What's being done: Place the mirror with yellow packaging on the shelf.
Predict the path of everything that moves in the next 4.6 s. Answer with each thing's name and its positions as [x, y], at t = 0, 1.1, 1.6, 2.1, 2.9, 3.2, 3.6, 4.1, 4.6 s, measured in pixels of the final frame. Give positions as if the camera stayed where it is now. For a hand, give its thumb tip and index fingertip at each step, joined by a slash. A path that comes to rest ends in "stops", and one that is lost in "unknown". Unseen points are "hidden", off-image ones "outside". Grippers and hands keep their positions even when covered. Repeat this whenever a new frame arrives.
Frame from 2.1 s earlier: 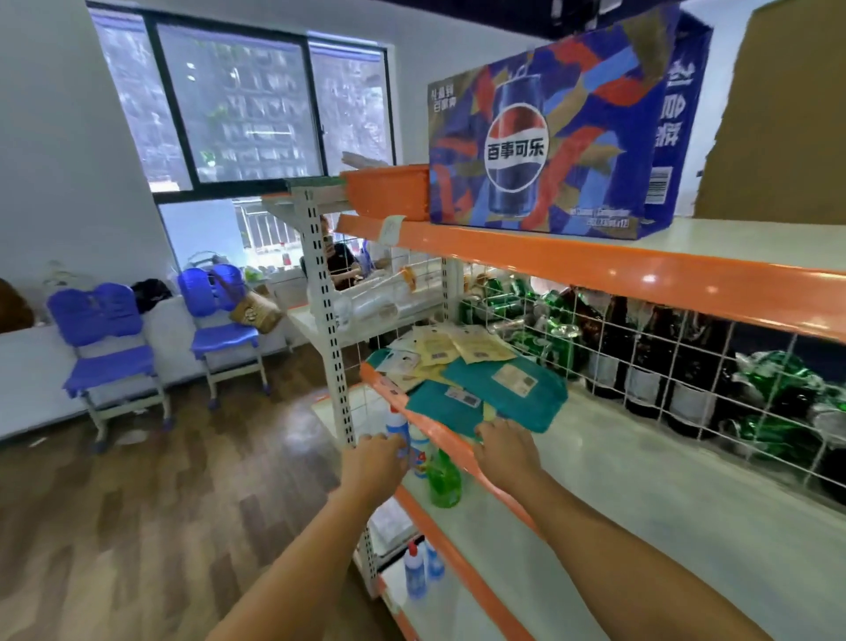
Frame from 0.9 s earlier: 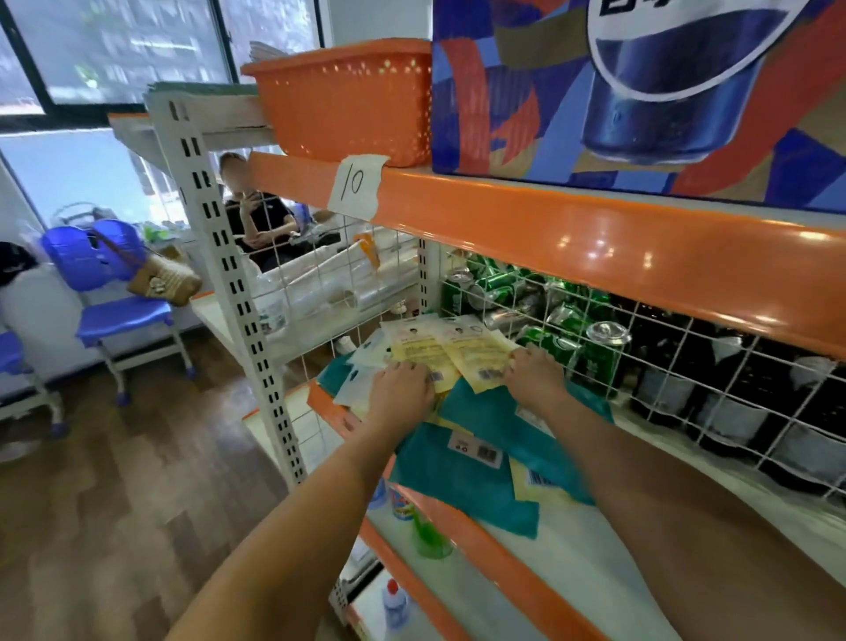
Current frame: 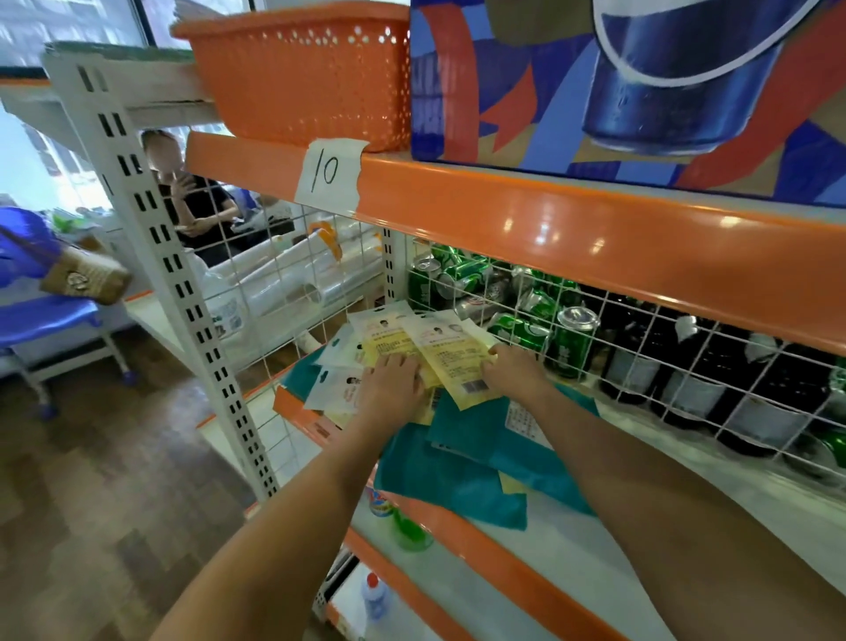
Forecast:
mirror in yellow packaging: [456, 357] [474, 355] [509, 404] [675, 563] outside hidden hidden hidden hidden
left hand: [420, 370]/[416, 360] [420, 384]/[416, 369] [411, 401]/[412, 384] [535, 501]/[549, 475] outside outside outside unknown
right hand: [483, 359]/[494, 355] [473, 349]/[479, 353] [510, 386]/[515, 394] [698, 550]/[689, 546] outside unknown

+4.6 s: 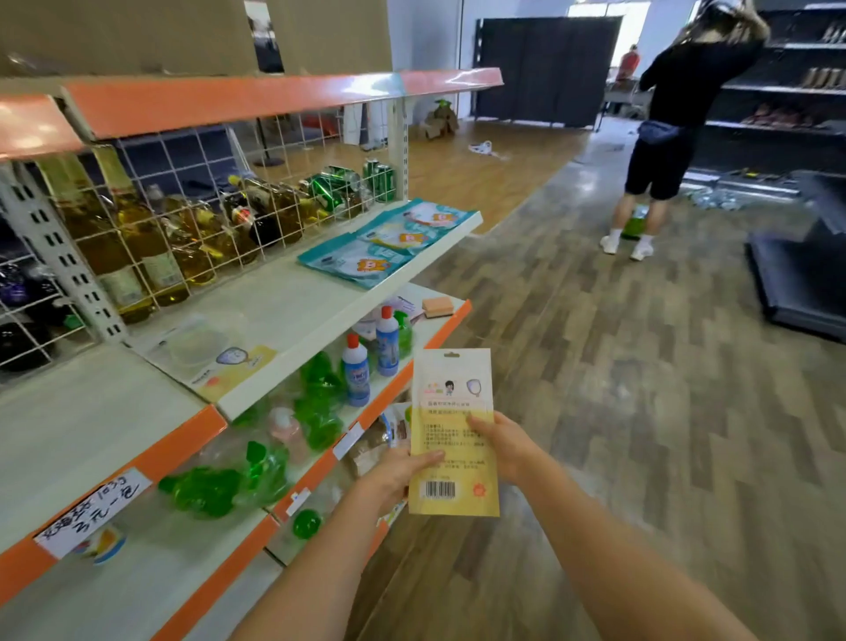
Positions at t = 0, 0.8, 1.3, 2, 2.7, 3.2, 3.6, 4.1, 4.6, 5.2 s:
mirror in yellow packaging: [453, 432] [423, 432] [438, 443] [415, 406] [306, 331] [142, 386] [127, 421] [138, 420] [142, 418] [141, 405]
left hand: [444, 458]/[444, 449] [413, 435]/[418, 439] [406, 423]/[403, 416] [386, 373]/[390, 376] [270, 302]/[276, 310] [83, 374]/[100, 383] [62, 406]/[74, 421] [91, 408]/[77, 418] [84, 407]/[67, 422] [78, 400]/[48, 399]
right hand: [464, 424]/[457, 418] [415, 404]/[424, 413] [444, 432]/[440, 426] [453, 375]/[449, 376] [346, 285]/[340, 284] [246, 307]/[235, 308] [224, 327]/[215, 327] [226, 334]/[220, 333] [219, 348]/[212, 337] [201, 336]/[192, 322]

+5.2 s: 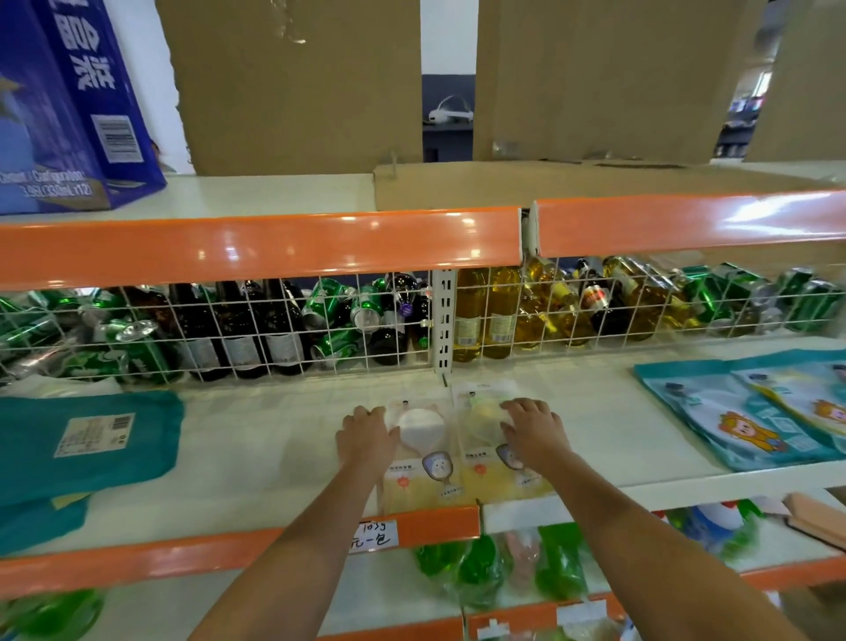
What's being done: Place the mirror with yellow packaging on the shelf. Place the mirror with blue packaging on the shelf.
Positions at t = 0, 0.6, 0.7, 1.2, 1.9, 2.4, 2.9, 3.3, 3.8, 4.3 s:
mirror in teal-blue cartoon packaging: [82, 447] [82, 447] [82, 447] [82, 447] [82, 447] [87, 439] [89, 427] [88, 379] [139, 381] [242, 461]
left hand: [394, 421]/[380, 405] [291, 458]/[286, 439] [253, 468]/[243, 455] outside outside outside outside outside outside [79, 503]/[99, 498]
right hand: [502, 418]/[501, 396] [361, 436]/[355, 419] [323, 444]/[317, 427] [109, 486]/[112, 468] [52, 501]/[47, 442] [62, 484]/[52, 438] [94, 445]/[66, 419] [105, 387]/[105, 364] [134, 387]/[148, 377] [238, 466]/[256, 455]

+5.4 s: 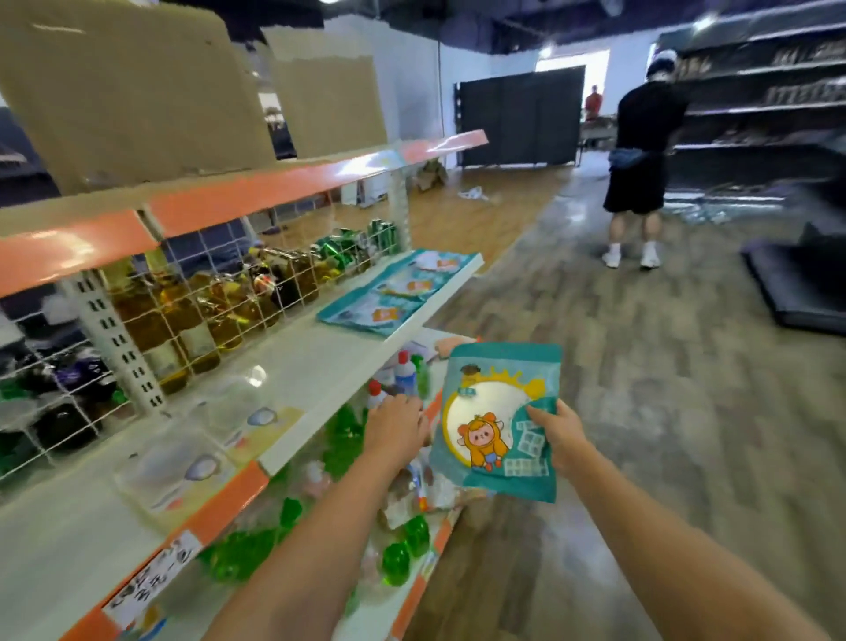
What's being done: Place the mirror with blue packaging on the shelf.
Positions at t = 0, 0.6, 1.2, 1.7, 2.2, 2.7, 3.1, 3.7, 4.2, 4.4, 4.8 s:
mirror in teal-blue cartoon packaging: [497, 420] [564, 374] [600, 304] [573, 271] [549, 257] [527, 231] [486, 226] [445, 247] [447, 248] [450, 247] [457, 244]
left hand: [422, 408]/[415, 412] [504, 354]/[502, 355] [548, 296]/[544, 298] [527, 270]/[524, 275] [513, 257]/[509, 264] [503, 235]/[497, 245] [463, 235]/[460, 239] [427, 260]/[424, 271] [434, 261]/[422, 269] [436, 260]/[423, 267] [425, 261]/[415, 268]
right hand: [525, 411]/[527, 405] [591, 372]/[594, 369] [622, 300]/[624, 299] [590, 268]/[592, 267] [563, 256]/[565, 254] [537, 232]/[538, 231] [496, 223]/[495, 227] [467, 239]/[464, 244] [465, 246]/[464, 254] [468, 245]/[466, 252] [451, 244]/[443, 247]

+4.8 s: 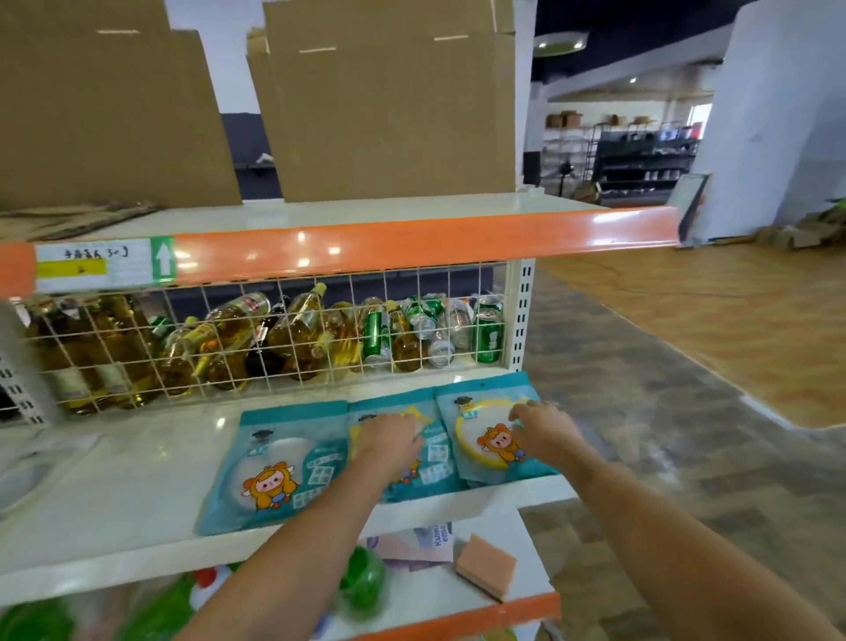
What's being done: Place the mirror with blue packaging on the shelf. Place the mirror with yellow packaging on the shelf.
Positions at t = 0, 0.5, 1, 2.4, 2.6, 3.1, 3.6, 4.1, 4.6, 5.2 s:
left hand: [419, 428]/[406, 426] [255, 492]/[237, 482] outside outside outside outside outside outside outside outside
right hand: [514, 418]/[509, 411] [337, 467]/[332, 446] [38, 579]/[37, 557] outside outside outside outside outside outside outside

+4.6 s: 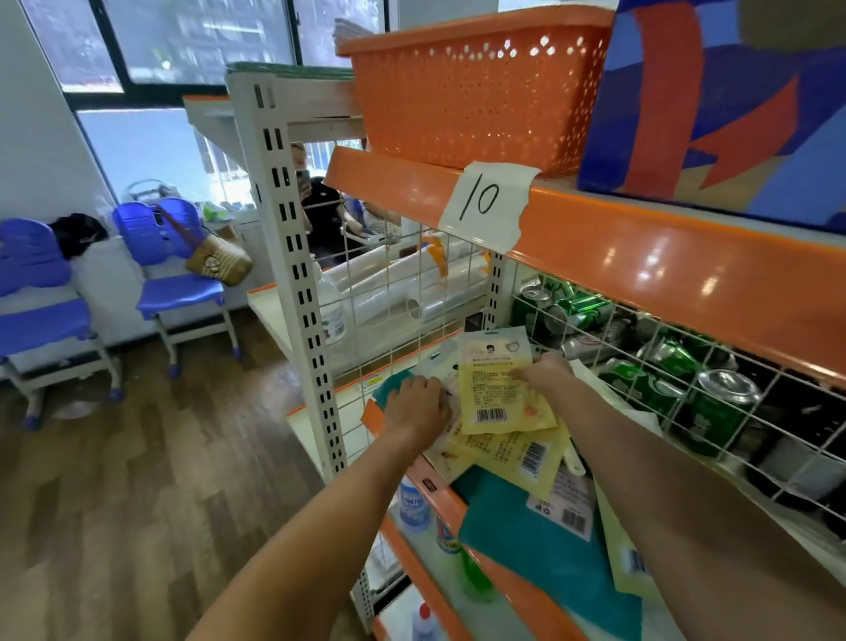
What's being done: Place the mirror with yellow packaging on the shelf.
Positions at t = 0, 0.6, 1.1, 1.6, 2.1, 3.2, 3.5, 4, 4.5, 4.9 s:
mirror in yellow packaging: [500, 383] [538, 418] [628, 557] outside outside hidden hidden hidden hidden hidden
left hand: [444, 390]/[437, 391] [452, 401]/[445, 393] [511, 479]/[512, 460] outside outside unknown
right hand: [508, 373]/[520, 371] [548, 411]/[556, 412] [661, 562]/[672, 548] outside unknown

